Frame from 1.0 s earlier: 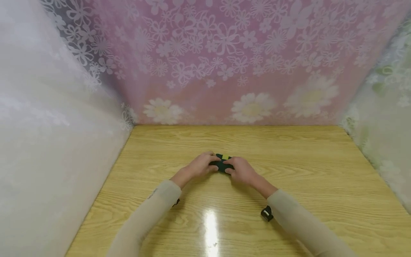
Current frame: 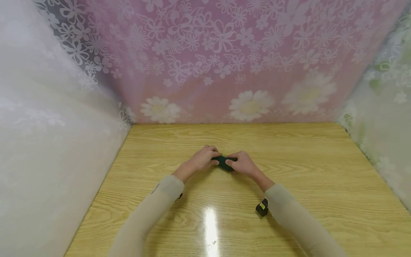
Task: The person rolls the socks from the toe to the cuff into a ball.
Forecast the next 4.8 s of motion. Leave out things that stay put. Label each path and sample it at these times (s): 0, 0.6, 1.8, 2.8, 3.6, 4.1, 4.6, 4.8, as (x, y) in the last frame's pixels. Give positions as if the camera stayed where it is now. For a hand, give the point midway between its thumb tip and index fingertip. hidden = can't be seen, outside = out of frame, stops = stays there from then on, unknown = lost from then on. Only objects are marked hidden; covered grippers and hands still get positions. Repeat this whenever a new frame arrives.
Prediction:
dark green socks with yellow stripes: (224, 162) (225, 160) (225, 155) (230, 149) stops
left hand: (225, 159) (228, 156) (230, 154) (230, 146) (230, 148) (233, 147) (230, 146) (229, 146)
right hand: (229, 159) (231, 160) (235, 160) (236, 151) (233, 159) (236, 155) (234, 156) (234, 159)

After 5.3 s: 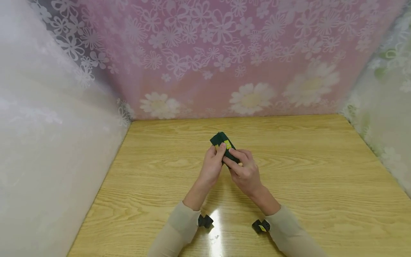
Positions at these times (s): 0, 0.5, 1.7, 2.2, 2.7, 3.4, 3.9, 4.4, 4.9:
dark green socks with yellow stripes: (225, 147) (223, 147) (242, 165) (242, 163) (238, 154) (242, 166) (234, 158) (220, 151) (226, 147)
left hand: (231, 143) (230, 145) (247, 159) (247, 156) (243, 152) (245, 153) (237, 148) (218, 142) (222, 141)
right hand: (230, 159) (231, 155) (247, 157) (248, 154) (249, 149) (248, 160) (243, 157) (235, 160) (237, 153)

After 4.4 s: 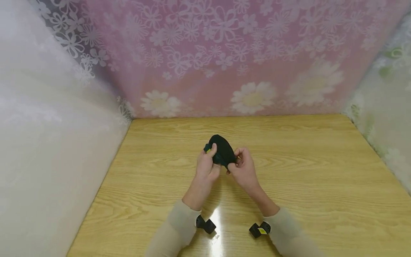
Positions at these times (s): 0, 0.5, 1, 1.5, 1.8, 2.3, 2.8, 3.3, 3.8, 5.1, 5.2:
dark green socks with yellow stripes: (222, 151) (227, 147) (231, 148) (229, 148) (236, 151) (234, 150) (239, 151) stops
left hand: (219, 141) (223, 141) (231, 142) (230, 143) (235, 149) (236, 152) (236, 155) (233, 159) (235, 151) stops
right hand: (236, 160) (238, 153) (239, 155) (239, 145) (243, 146) (242, 148) (246, 147) (243, 150) (244, 146) (246, 155) (247, 156)

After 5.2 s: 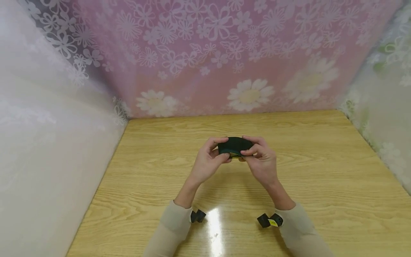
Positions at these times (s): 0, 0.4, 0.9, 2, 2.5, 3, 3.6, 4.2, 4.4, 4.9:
dark green socks with yellow stripes: (235, 147) (230, 145) (230, 148) (231, 148) (228, 154) (231, 151) (232, 151) (231, 151) (232, 150) (232, 148)
left hand: (232, 147) (228, 143) (229, 144) (230, 144) (229, 152) (229, 153) (230, 157) (227, 155) (233, 157) (229, 154)
right hand: (244, 154) (239, 152) (237, 154) (240, 156) (239, 157) (241, 157) (242, 160) (238, 159) stops

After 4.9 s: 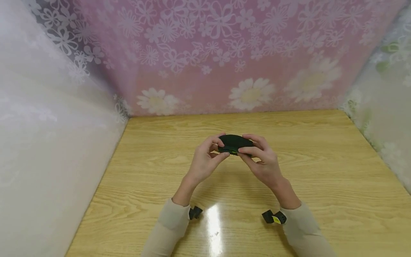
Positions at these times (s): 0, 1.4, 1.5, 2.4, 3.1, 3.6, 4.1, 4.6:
dark green socks with yellow stripes: (235, 144) (231, 151) (232, 153) (234, 152) (236, 150) (236, 151) stops
right hand: (243, 154) (241, 149) (239, 150) (240, 148) (249, 145) (249, 150) stops

